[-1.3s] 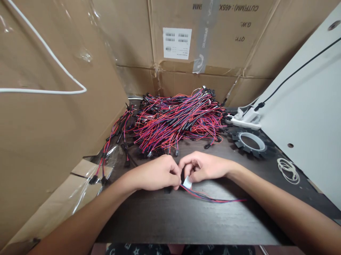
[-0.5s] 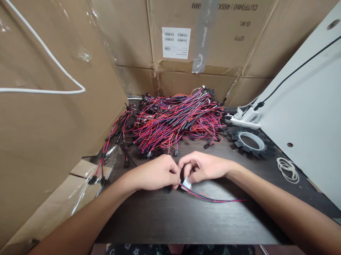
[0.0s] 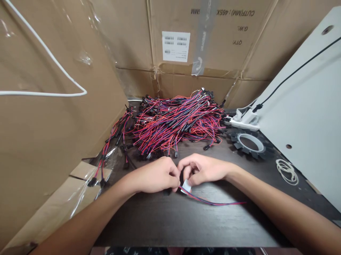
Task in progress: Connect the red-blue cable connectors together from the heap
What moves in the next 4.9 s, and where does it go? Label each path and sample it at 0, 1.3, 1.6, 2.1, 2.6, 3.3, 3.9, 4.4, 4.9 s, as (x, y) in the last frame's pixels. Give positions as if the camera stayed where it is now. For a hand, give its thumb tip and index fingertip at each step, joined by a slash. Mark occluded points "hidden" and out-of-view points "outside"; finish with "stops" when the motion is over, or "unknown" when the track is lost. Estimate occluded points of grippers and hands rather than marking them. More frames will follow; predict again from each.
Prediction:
red-blue cable with black connectors: (185, 191) (184, 189) (184, 188) (182, 185) (183, 186) (183, 186) (183, 186) (180, 174) (179, 168)
small tape piece with pale backing: (186, 187) (185, 184) (185, 182) (185, 180) (185, 181) (185, 181) (184, 180) (181, 169) (180, 163)
left hand: (175, 185)/(175, 195) (175, 183)/(174, 193) (175, 181)/(174, 191) (174, 179)/(173, 189) (174, 180)/(173, 190) (174, 179)/(173, 189) (174, 179)/(173, 188) (172, 169)/(171, 177) (173, 165)/(171, 173)
right hand: (191, 189)/(180, 183) (188, 187)/(176, 178) (188, 183)/(175, 176) (188, 180)/(176, 172) (187, 182)/(176, 174) (187, 186)/(177, 175) (187, 185)/(177, 174) (185, 180)/(177, 172) (185, 172)/(186, 172)

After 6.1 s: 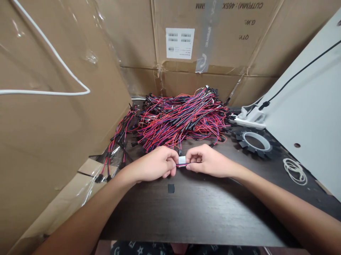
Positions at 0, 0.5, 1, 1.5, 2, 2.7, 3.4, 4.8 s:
left hand: (175, 166)/(178, 171) (176, 166)/(178, 171) (177, 166)/(178, 170) (177, 167)/(180, 172) (177, 167)/(179, 172) (188, 164)/(178, 170) (187, 160)/(176, 169) (180, 169)/(186, 164)

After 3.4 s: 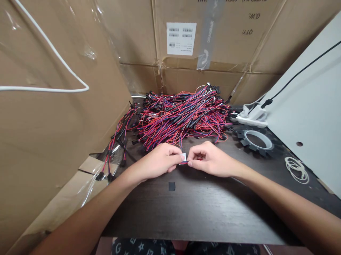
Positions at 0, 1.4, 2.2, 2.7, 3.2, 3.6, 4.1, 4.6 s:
red-blue cable with black connectors: (184, 163) (183, 158) (185, 157) (186, 156) (185, 156) (183, 155) (185, 154) (186, 154)
left hand: (188, 158)/(177, 168) (181, 167)/(187, 162) (183, 157)/(185, 158) (186, 156)/(189, 159) (183, 155)/(184, 163) (181, 159)/(185, 163) (185, 156)/(183, 159) (185, 157)/(183, 159)
right hand: (190, 164)/(192, 168) (189, 160)/(192, 164) (188, 159)/(194, 160) (189, 158)/(194, 160) (186, 160)/(190, 161) (185, 158)/(190, 159) (185, 157)/(190, 154) (185, 160)/(189, 155)

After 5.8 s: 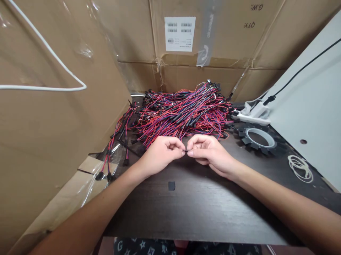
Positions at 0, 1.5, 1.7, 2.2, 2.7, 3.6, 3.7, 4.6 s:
red-blue cable with black connectors: (185, 151) (187, 162) (188, 157) (185, 155) (185, 153) (186, 153) (187, 153) (187, 151)
small tape piece with pale backing: (185, 151) (187, 162) (187, 157) (185, 155) (185, 153) (185, 153) (185, 153) (187, 150)
left hand: (186, 153)/(185, 154) (189, 165)/(179, 163) (189, 163)/(180, 160) (187, 159)/(180, 157) (183, 154)/(179, 157) (183, 154)/(185, 152) (184, 154)/(186, 151) (185, 154)/(184, 154)
right hand: (186, 154)/(190, 150) (192, 163)/(189, 164) (192, 162)/(190, 154) (190, 157)/(193, 161) (191, 158)/(194, 159) (186, 152)/(192, 155) (187, 152)/(193, 156) (189, 150)/(191, 152)

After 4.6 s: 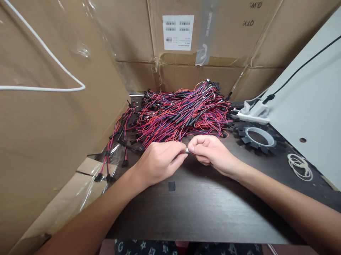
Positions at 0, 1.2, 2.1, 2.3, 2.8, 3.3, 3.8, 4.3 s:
left hand: (185, 154)/(184, 154) (186, 149)/(182, 146) (186, 153)/(184, 156) (188, 153)/(186, 156) (186, 152)/(186, 150) (186, 150)/(187, 153) (186, 151)/(185, 154) (186, 155)/(185, 157)
right hand: (188, 150)/(191, 152) (187, 147)/(190, 151) (191, 141)/(190, 152) (183, 154)/(190, 155) (186, 150)/(190, 150) (187, 151)/(193, 153) (189, 151)/(192, 153) (190, 154)/(189, 156)

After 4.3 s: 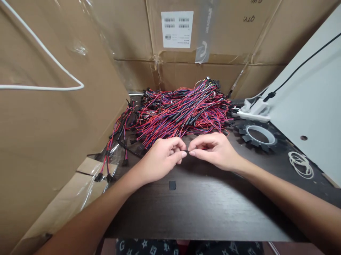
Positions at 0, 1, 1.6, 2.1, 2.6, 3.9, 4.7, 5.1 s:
left hand: (186, 154)/(185, 156) (190, 156)/(185, 161) (187, 158)/(185, 159) (185, 156)/(185, 158) (186, 157)/(183, 160) (183, 157)/(184, 158) (182, 154)/(179, 158) (181, 156)/(180, 161)
right hand: (190, 153)/(189, 155) (191, 160)/(190, 167) (190, 157)/(190, 157) (190, 155)/(189, 157) (189, 157)/(189, 157) (188, 156)/(189, 160) (188, 155)/(185, 157) (188, 154)/(188, 156)

